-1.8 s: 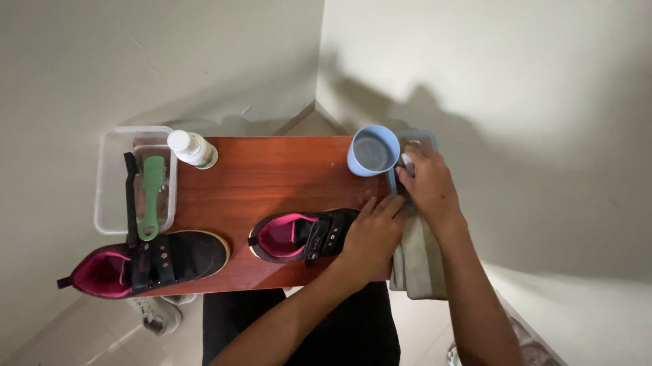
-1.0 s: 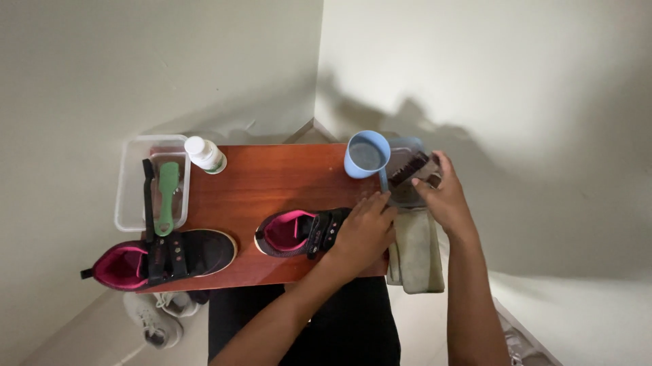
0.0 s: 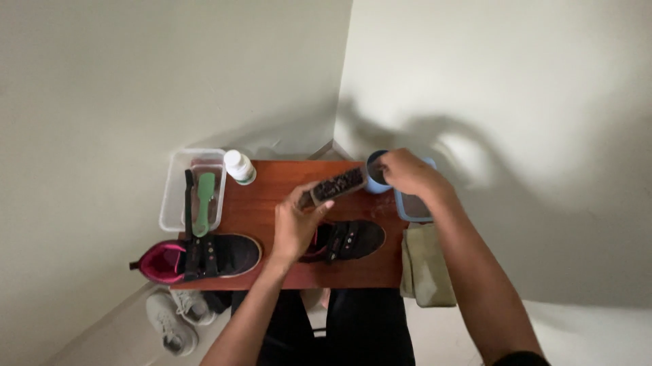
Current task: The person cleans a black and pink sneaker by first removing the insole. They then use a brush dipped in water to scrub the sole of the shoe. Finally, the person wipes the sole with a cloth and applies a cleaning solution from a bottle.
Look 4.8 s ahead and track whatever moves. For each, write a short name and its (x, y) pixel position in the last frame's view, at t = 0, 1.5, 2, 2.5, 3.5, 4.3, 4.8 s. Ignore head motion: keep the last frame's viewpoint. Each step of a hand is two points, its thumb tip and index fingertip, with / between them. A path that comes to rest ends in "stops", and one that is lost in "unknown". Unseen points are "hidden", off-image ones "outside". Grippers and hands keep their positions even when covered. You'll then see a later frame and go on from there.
wooden scrub brush with dark bristles: (334, 188) (346, 196) (337, 242) (354, 248) (368, 265) (342, 275) (339, 283)
left hand: (332, 202)/(320, 182) (354, 218)/(331, 201) (340, 261)/(321, 242) (311, 266)/(298, 245) (308, 269)/(297, 259) (291, 258)/(302, 267) (294, 248)/(302, 270)
right hand: (384, 179)/(382, 183) (365, 213)/(359, 201) (366, 247)/(380, 237) (362, 250)/(357, 236) (376, 267)/(372, 245) (349, 275)/(354, 252) (342, 279)/(345, 264)

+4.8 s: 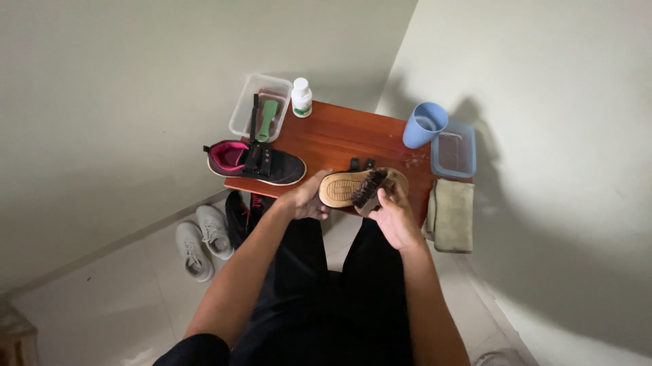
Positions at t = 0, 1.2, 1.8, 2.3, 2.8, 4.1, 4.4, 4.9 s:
wooden scrub brush with dark bristles: (373, 190) (341, 183) (343, 184) (357, 183) (336, 176) (332, 190) (332, 188) (337, 178)
black and pink sneaker: (357, 189) (373, 180) (368, 178) (352, 172) (363, 167) stops
left hand: (334, 168)/(335, 191) (352, 210)/(345, 170) (348, 211)/(337, 170) (346, 204)/(325, 176) (353, 203)/(337, 167) stops
right hand: (377, 184)/(380, 176) (339, 196)/(346, 167) (339, 193)/(344, 169) (355, 186)/(367, 166) (334, 187)/(337, 159) (330, 201)/(329, 176) (324, 197)/(328, 174) (331, 187)/(336, 160)

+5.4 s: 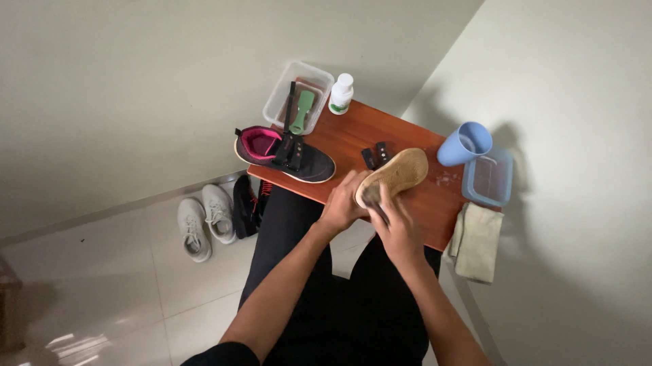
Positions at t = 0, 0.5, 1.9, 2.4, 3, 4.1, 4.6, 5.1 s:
wooden scrub brush with dark bristles: (375, 198) (381, 204) (378, 183) (376, 184) (371, 177) (373, 175) (375, 178) (361, 186)
black and pink sneaker: (392, 176) (393, 176) (401, 184) (399, 183) (401, 184) (403, 184) (402, 186) (397, 183)
left hand: (382, 214)/(378, 173) (382, 214)/(378, 174) (381, 216)/(379, 178) (381, 217)/(373, 184) (376, 216)/(372, 188) (377, 217)/(374, 186) (376, 219)/(372, 188) (362, 206)/(360, 197)
right hand: (368, 210)/(379, 182) (374, 214)/(388, 188) (369, 190)/(383, 166) (370, 193)/(385, 169) (364, 185)/(379, 161) (364, 186)/(379, 161) (367, 187)/(383, 163) (355, 193)/(366, 172)

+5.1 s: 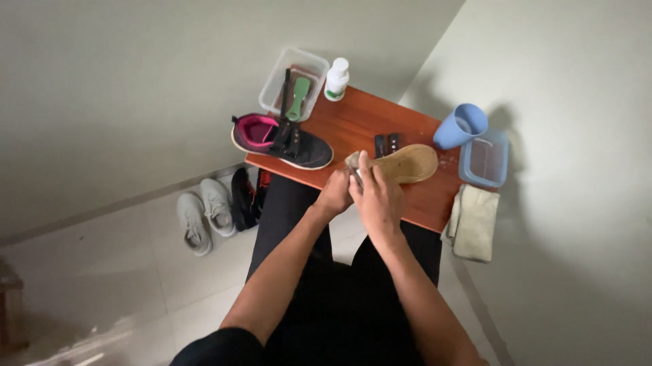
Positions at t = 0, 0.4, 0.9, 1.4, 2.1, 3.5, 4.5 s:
wooden scrub brush with dark bristles: (358, 168) (371, 168) (378, 167) (375, 176) (363, 173) (379, 169) (385, 197)
left hand: (359, 190)/(357, 182) (373, 200)/(367, 174) (376, 201)/(372, 165) (378, 199)/(373, 166) (364, 189)/(356, 183) (378, 197)/(370, 171) (379, 197)/(372, 169)
right hand: (352, 176)/(362, 154) (364, 176)/(379, 151) (369, 174)/(386, 150) (365, 183)/(382, 160) (358, 182)/(369, 160) (371, 176)/(388, 151) (378, 204)/(395, 181)

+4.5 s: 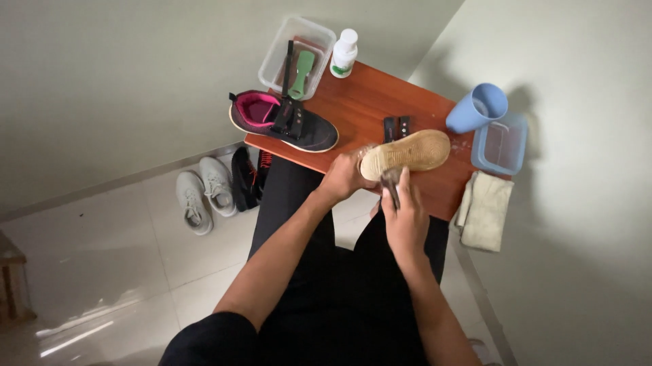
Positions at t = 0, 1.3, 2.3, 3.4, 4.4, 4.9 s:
wooden scrub brush with dark bristles: (392, 185) (379, 150) (384, 144) (386, 154) (391, 177) (386, 180)
right hand: (385, 192)/(404, 168) (372, 158)/(390, 133) (376, 153)/(396, 128) (376, 161)/(394, 136) (382, 183)/(402, 159) (377, 188)/(396, 164)

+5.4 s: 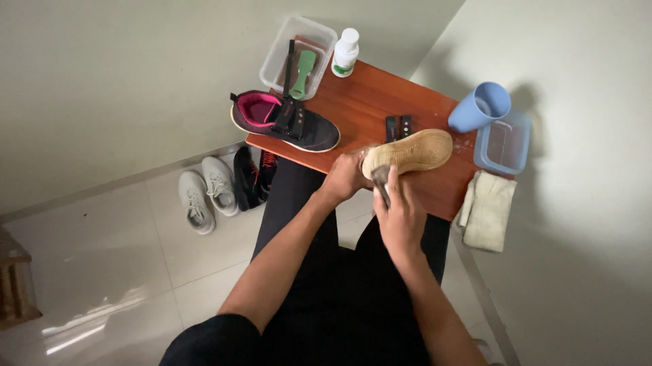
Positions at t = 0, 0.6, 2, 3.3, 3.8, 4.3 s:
wooden scrub brush with dark bristles: (383, 182) (402, 155) (392, 149) stops
right hand: (376, 189)/(392, 166) (395, 158)/(411, 136) (382, 155)/(403, 129) (379, 161)/(401, 138) (381, 157)/(402, 132) (382, 159)/(401, 132)

